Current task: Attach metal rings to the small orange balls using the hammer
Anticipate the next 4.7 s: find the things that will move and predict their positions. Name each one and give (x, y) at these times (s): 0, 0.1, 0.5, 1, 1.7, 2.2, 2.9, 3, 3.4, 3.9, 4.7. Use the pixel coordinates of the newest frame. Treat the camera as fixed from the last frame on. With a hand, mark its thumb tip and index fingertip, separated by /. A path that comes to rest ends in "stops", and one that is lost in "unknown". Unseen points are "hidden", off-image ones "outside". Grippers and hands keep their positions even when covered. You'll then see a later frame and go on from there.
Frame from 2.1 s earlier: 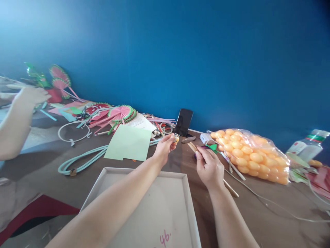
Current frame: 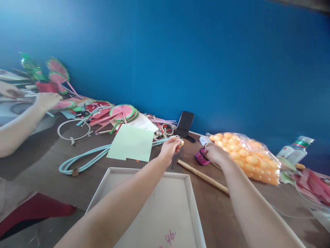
small orange ball with metal ring: (180, 143) (180, 144) (181, 143) (184, 144) (186, 148) (188, 150) stops
left hand: (182, 139)/(181, 140) (182, 139)/(181, 140) (182, 139)/(182, 140) (183, 141)/(183, 142) (186, 144)/(187, 144) (189, 147)/(189, 147) (191, 148)/(190, 148) stops

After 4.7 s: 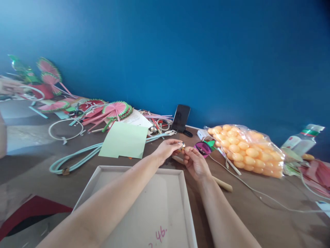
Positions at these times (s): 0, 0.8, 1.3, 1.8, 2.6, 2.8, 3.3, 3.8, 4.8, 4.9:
wooden-handled hammer: (195, 169) (195, 169) (195, 169) (195, 169) (195, 169) (195, 169) (195, 169) (195, 161) (196, 158) (198, 156)
small orange ball with metal ring: (182, 147) (183, 148) (183, 147) (183, 147) (183, 148) (184, 148) (173, 142) (167, 137) (170, 140) (171, 138)
left hand: (185, 143)/(184, 143) (185, 144)/(185, 144) (185, 144)/(184, 144) (184, 145)/(184, 144) (184, 146)/(185, 145) (184, 146)/(185, 144) (173, 137)/(173, 138) (167, 133)/(167, 134) (168, 134)/(169, 136) (169, 134)/(170, 135)
right hand: (186, 149)/(186, 151) (186, 149)/(187, 151) (186, 149)/(187, 151) (186, 149)/(186, 151) (184, 150)/(187, 151) (186, 149)/(188, 149) (186, 167)/(188, 164) (188, 155)/(185, 154) (191, 151)/(188, 150) (193, 150)/(190, 150)

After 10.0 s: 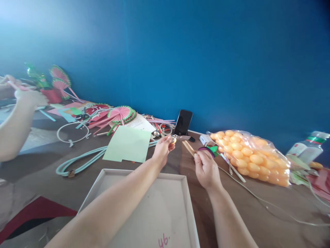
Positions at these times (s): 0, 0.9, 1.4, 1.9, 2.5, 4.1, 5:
wooden-handled hammer: (200, 161) (200, 161) (198, 162) (200, 166) (199, 168) (198, 174) (198, 174)
right hand: (196, 156)/(192, 154) (196, 155)/(192, 154) (194, 156)/(190, 154) (192, 158)/(190, 156) (190, 160)/(187, 160) (203, 153)/(202, 152) (190, 151)/(191, 151)

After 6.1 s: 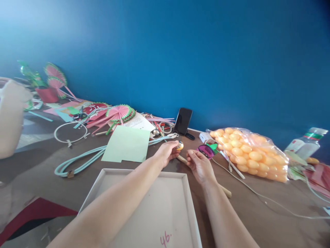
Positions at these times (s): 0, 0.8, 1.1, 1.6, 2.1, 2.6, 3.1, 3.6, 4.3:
left hand: (179, 141)/(180, 143) (183, 144)/(183, 141) (183, 144)/(184, 142) (184, 144)/(185, 143) (185, 144)/(185, 145) stops

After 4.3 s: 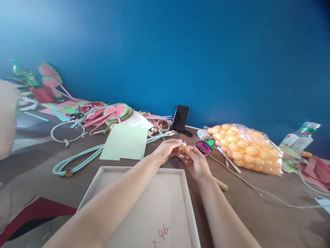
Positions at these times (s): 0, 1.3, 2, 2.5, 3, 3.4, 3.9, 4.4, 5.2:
wooden-handled hammer: (196, 168) (196, 168) (196, 168) (196, 168) (196, 168) (195, 166) (197, 158) stops
small orange ball with metal ring: (183, 145) (183, 146) (183, 146) (183, 146) (175, 138) (168, 138) (170, 139) stops
left hand: (182, 141)/(184, 142) (185, 142)/(184, 143) (184, 140)/(185, 143) (185, 140)/(185, 144) (175, 133)/(175, 136) (167, 132)/(167, 135) (167, 133)/(168, 137) stops
right hand: (186, 149)/(186, 150) (185, 149)/(186, 150) (186, 149)/(187, 150) (185, 148)/(187, 150) (184, 150)/(185, 150) (184, 158)/(183, 156) (190, 150)/(190, 147) stops

